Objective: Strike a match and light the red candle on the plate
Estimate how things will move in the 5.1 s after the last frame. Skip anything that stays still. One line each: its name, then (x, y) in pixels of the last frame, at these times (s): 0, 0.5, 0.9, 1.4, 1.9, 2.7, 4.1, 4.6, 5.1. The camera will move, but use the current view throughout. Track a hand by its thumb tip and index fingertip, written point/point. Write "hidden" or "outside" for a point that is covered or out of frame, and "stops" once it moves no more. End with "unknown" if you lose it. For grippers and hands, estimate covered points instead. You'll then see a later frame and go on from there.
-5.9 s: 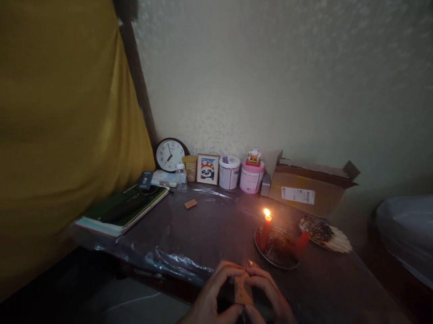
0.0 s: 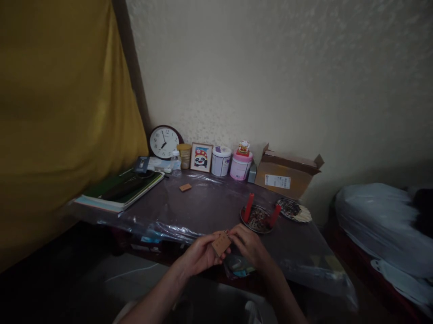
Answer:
small brown matchbox: (221, 244) (220, 245) (221, 246) (219, 239) (220, 236) (217, 229) (221, 228) (222, 229) (226, 229)
wooden matchstick: hidden hidden hidden (234, 227) (235, 229) hidden (229, 232) (245, 219) (243, 225)
left hand: (218, 235)/(229, 236) (218, 236)/(228, 236) (219, 237)/(229, 235) (216, 233)/(225, 224) (216, 232)/(221, 218) (213, 227)/(215, 214) (224, 232)/(222, 221) (223, 232)/(223, 223) (226, 234)/(227, 225)
right hand: (232, 235)/(228, 239) (232, 238)/(227, 240) (232, 239)/(228, 243) (243, 232)/(236, 230) (233, 231)/(236, 233) (225, 241)/(223, 243) (233, 234)/(232, 235) (242, 225)/(246, 215) (248, 222)/(247, 222)

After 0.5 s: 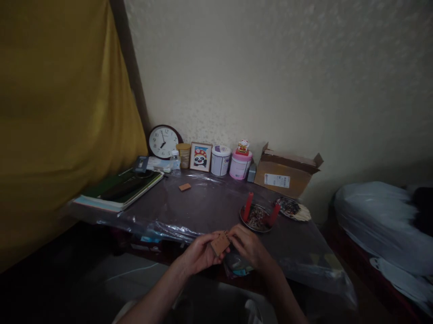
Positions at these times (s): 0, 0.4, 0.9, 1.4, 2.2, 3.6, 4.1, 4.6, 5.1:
small brown matchbox: (220, 244) (220, 246) (218, 238) (219, 235) (217, 229) (221, 227) (222, 228) (226, 228) (227, 234)
wooden matchstick: hidden hidden (233, 226) (234, 228) hidden (228, 231) (244, 218) (242, 224) (240, 226)
left hand: (218, 235)/(228, 235) (218, 236)/(228, 234) (216, 232)/(224, 223) (215, 231)/(220, 217) (212, 226)/(215, 213) (223, 231)/(221, 220) (222, 231)/(223, 222) (225, 233)/(227, 224) (223, 242)/(226, 232)
right hand: (231, 237)/(226, 239) (232, 238)/(227, 242) (242, 231)/(235, 229) (232, 230)/(235, 232) (224, 240)/(222, 243) (232, 233)/(232, 234) (241, 224)/(246, 214) (247, 221)/(247, 221) (243, 228)/(241, 226)

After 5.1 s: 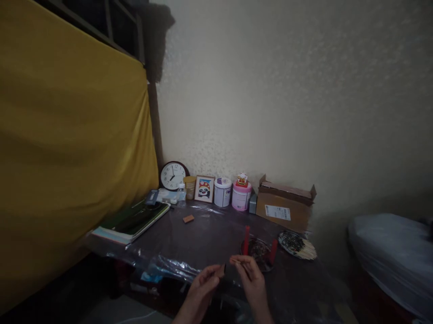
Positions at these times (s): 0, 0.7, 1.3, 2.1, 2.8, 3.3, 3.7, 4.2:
small brown matchbox: (221, 270) (218, 275) (218, 283) (217, 283) (219, 281) (217, 279) (208, 284) (206, 286)
wooden matchstick: (235, 261) (236, 269) (227, 281) (225, 280) (227, 277) (242, 267) (246, 262) (248, 257)
left hand: (217, 277)/(221, 268) (213, 283)/(216, 274) (214, 290)/(216, 279) (213, 283)/(214, 277) (213, 286)/(215, 279) (211, 286)/(213, 279) (202, 288)/(205, 282) (199, 290)/(203, 284)
right hand: (237, 264)/(235, 262) (242, 274)/(239, 272) (233, 292)/(228, 284) (233, 294)/(226, 289) (236, 287)/(233, 286) (247, 270)/(246, 269) (253, 266)/(252, 264) (256, 261)/(255, 261)

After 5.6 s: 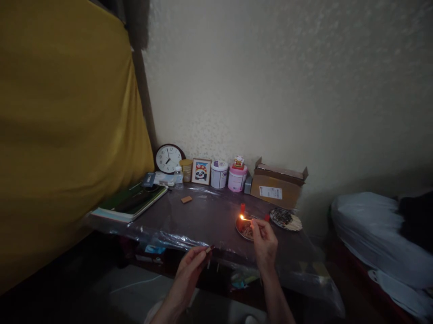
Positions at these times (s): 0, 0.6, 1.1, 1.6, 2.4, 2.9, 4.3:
small brown matchbox: (208, 250) (217, 220) stops
wooden matchstick: (248, 220) (254, 205) (253, 201) (249, 203) stops
left hand: (204, 252)/(207, 249) (215, 221)/(216, 220) (215, 221)/(215, 219) (212, 222)/(213, 219) stops
right hand: (253, 223)/(252, 223) (261, 205)/(261, 207) (258, 202)/(258, 205) (255, 206)/(255, 208) stops

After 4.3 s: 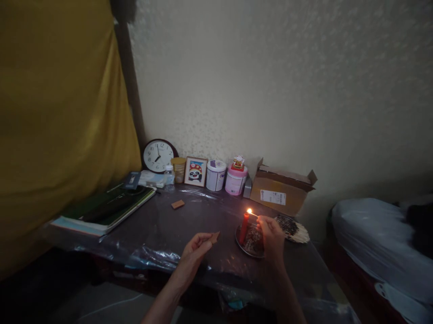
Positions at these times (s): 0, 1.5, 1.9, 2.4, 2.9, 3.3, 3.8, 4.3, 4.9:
small brown matchbox: (214, 238) (214, 237) (208, 233) (187, 226) (190, 227) (193, 228) (195, 229) (197, 230) (199, 232)
wooden matchstick: (254, 214) (252, 213) (276, 214) (231, 240) (235, 251) (245, 262) (240, 268) (369, 269) (301, 241)
left hand: (210, 242)/(212, 237) (210, 242)/(213, 237) (204, 238)/(206, 233) (183, 230)/(184, 226) (188, 232)/(187, 228) (190, 233)/(190, 228) (191, 233)/(191, 230) (194, 235)/(194, 231) (196, 236)/(196, 231)
right hand: (260, 218)/(259, 220) (258, 217)/(257, 218) (270, 223)/(269, 234) (238, 243)/(239, 249) (246, 248)/(248, 257) (244, 254)/(246, 264) (248, 269)/(252, 271) (340, 258)/(334, 267) (310, 243)/(310, 246)

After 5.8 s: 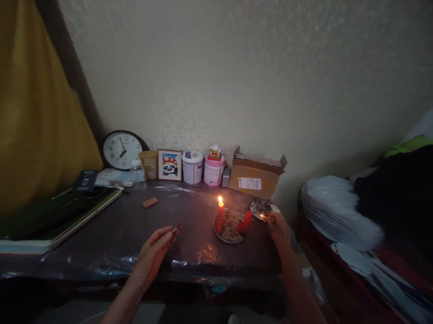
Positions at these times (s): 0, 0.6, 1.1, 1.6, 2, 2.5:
small brown matchbox: (176, 229) (188, 243) (197, 257) (197, 260) stops
left hand: (171, 233)/(172, 228) (185, 247)/(187, 240) (194, 265)/(197, 255) (194, 270)/(197, 256) (194, 271)/(197, 258) (193, 274)/(196, 260)
right hand: (267, 217)/(267, 216) (216, 251)/(215, 250) (200, 267)/(202, 255) (199, 273)/(200, 260) stops

